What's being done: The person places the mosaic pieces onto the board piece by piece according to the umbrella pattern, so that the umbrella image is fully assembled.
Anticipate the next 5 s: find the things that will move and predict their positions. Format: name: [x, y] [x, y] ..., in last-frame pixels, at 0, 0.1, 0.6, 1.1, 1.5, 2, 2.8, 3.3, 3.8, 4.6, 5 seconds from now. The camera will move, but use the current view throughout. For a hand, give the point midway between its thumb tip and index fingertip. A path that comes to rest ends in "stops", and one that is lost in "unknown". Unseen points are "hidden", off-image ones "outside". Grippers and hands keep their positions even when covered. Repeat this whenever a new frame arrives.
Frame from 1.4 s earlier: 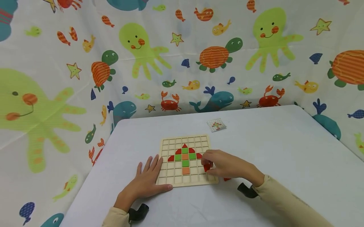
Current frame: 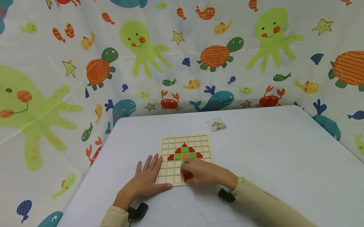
red quarter-circle mosaic piece: [227, 177] [227, 177] [227, 177] [227, 177] [227, 177] [227, 177] [226, 173] [222, 166] [213, 165] [187, 169] [179, 174]
right hand: [182, 180] [182, 180] [180, 180] [182, 179] [184, 178] [212, 172] [224, 177] [218, 171] [209, 168] [181, 173] [174, 177]

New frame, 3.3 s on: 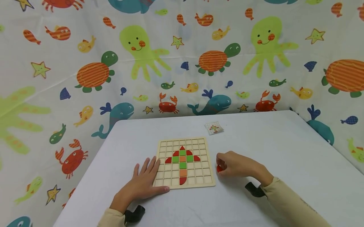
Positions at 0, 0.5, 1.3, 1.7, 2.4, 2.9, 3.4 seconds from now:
red quarter-circle mosaic piece: [220, 168] [211, 167] [185, 171] [177, 176] [175, 179] [174, 180] hidden
right hand: [216, 173] [207, 171] [180, 175] [172, 179] [170, 183] [170, 183] unknown

